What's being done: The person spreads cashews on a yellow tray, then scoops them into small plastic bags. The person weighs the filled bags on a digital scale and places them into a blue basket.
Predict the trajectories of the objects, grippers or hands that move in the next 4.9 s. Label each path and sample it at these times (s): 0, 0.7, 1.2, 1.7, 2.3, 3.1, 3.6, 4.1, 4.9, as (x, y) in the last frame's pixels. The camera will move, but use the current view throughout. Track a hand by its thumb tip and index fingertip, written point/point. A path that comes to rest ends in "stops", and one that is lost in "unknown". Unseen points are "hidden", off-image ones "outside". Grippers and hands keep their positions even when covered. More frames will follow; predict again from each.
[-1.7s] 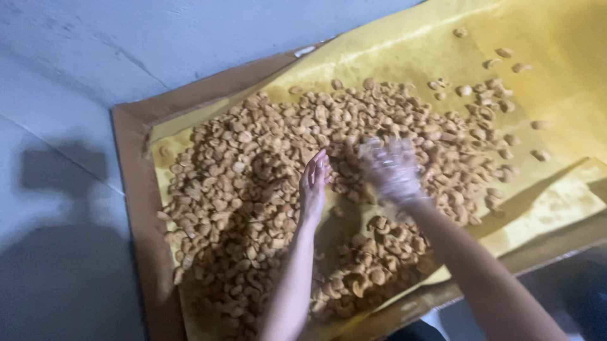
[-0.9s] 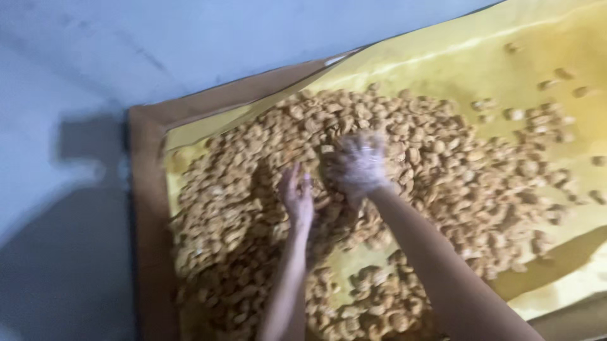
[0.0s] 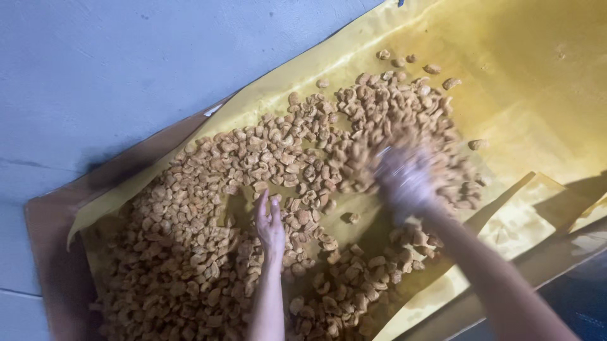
pile of cashews: (275, 208) (280, 211) (290, 214) (292, 203) (302, 190) (346, 159) (380, 129) (408, 104) (455, 73)
left hand: (274, 202)/(266, 190) (151, 248)/(145, 236) (170, 229)/(168, 216) (167, 224)/(164, 210) (204, 205)/(200, 195) (325, 132)/(316, 123) (365, 96)/(356, 88) (388, 81)/(376, 78) (447, 56)/(438, 52)
right hand: (384, 196)/(365, 173) (206, 299)/(186, 288) (258, 205)/(255, 180) (166, 229)/(158, 213) (266, 171)/(249, 146) (349, 172)/(346, 169) (419, 85)/(409, 60) (436, 55)/(431, 33) outside

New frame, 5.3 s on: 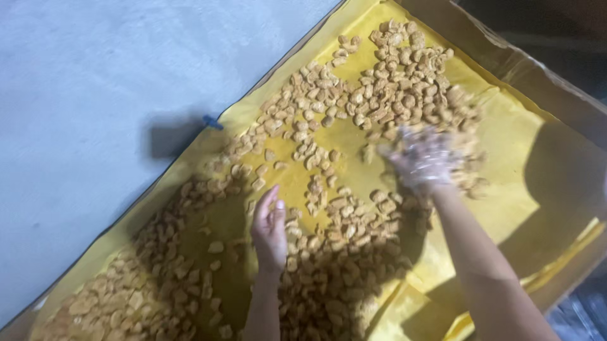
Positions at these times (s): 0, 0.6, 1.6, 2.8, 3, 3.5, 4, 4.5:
pile of cashews: (303, 208) (245, 289) (264, 265) (360, 162) (371, 146) (378, 153) (354, 165) (337, 155)
left hand: (279, 204)/(275, 187) (251, 318)/(256, 300) outside (393, 232)/(394, 214) (374, 131)/(367, 112) (352, 169)/(343, 144) (339, 182)/(328, 159) (323, 181)/(312, 160)
right hand: (378, 156)/(403, 124) outside (349, 283)/(337, 258) (386, 111)/(391, 87) (404, 130)/(415, 106) (474, 149)/(496, 123) (429, 118)/(452, 90) (357, 70)/(369, 47)

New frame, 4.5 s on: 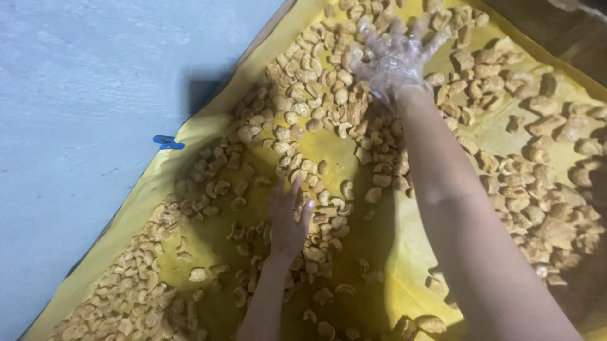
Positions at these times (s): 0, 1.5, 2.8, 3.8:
pile of cashews: (327, 170) (271, 270) outside outside
left hand: (310, 204)/(296, 178) (222, 339)/(197, 319) outside outside
right hand: (348, 62)/(366, 25) (316, 313)/(297, 290) outside outside

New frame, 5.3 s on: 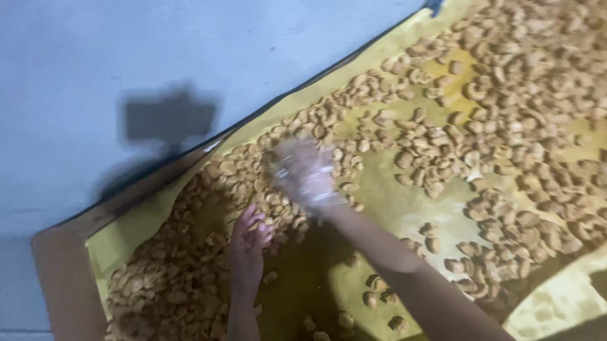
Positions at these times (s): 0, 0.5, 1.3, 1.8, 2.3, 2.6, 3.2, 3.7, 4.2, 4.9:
pile of cashews: (379, 161) (372, 167) (410, 165) (436, 175) (395, 210) (337, 241) (245, 269) (297, 268) (325, 256) (333, 244)
left hand: (261, 225)/(255, 207) (257, 227)/(251, 210) (351, 213)/(346, 189) (389, 241)/(389, 216) (300, 274)/(291, 248) (219, 312)/(215, 290) outside outside/(166, 339) (217, 322)/(216, 300) (250, 311)/(248, 288)
right hand: (288, 188)/(274, 162) (297, 221)/(297, 185) (399, 159)/(425, 130) (373, 281)/(373, 246) (394, 310)/(392, 269) (287, 339)/(274, 313) outside outside (272, 308)/(242, 285) (313, 272)/(330, 241)

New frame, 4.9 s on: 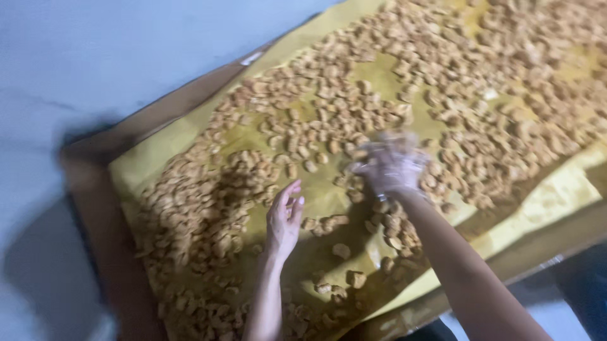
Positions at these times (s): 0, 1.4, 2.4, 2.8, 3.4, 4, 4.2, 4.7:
pile of cashews: (370, 147) (311, 163) (358, 149) (360, 142) (333, 160) (281, 176) (272, 189) (288, 184)
left hand: (300, 199)/(296, 181) (186, 236)/(186, 226) (229, 211)/(222, 201) (236, 208)/(227, 196) (209, 287)/(203, 274) outside/(179, 334) outside outside
right hand: (353, 171)/(365, 148) (189, 205)/(185, 168) (312, 102)/(301, 59) (323, 111)/(337, 72) (232, 200)/(206, 192) (147, 277)/(131, 255) (172, 293)/(157, 265) outside

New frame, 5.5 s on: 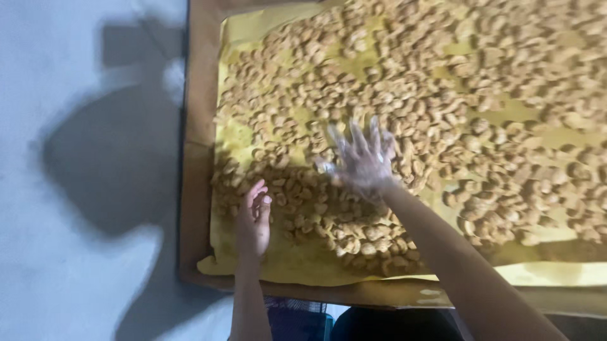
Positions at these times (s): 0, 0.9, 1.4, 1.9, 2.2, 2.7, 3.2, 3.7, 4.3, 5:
pile of cashews: (417, 128) (511, 136) (533, 125) outside outside stops
left hand: (267, 199)/(262, 183) (373, 194)/(375, 175) (354, 196)/(351, 177) (493, 163)/(495, 144) outside outside outside outside outside outside
right hand: (319, 167)/(336, 128) (445, 197)/(447, 170) (404, 184)/(407, 147) (477, 210)/(493, 175) outside outside outside outside outside outside

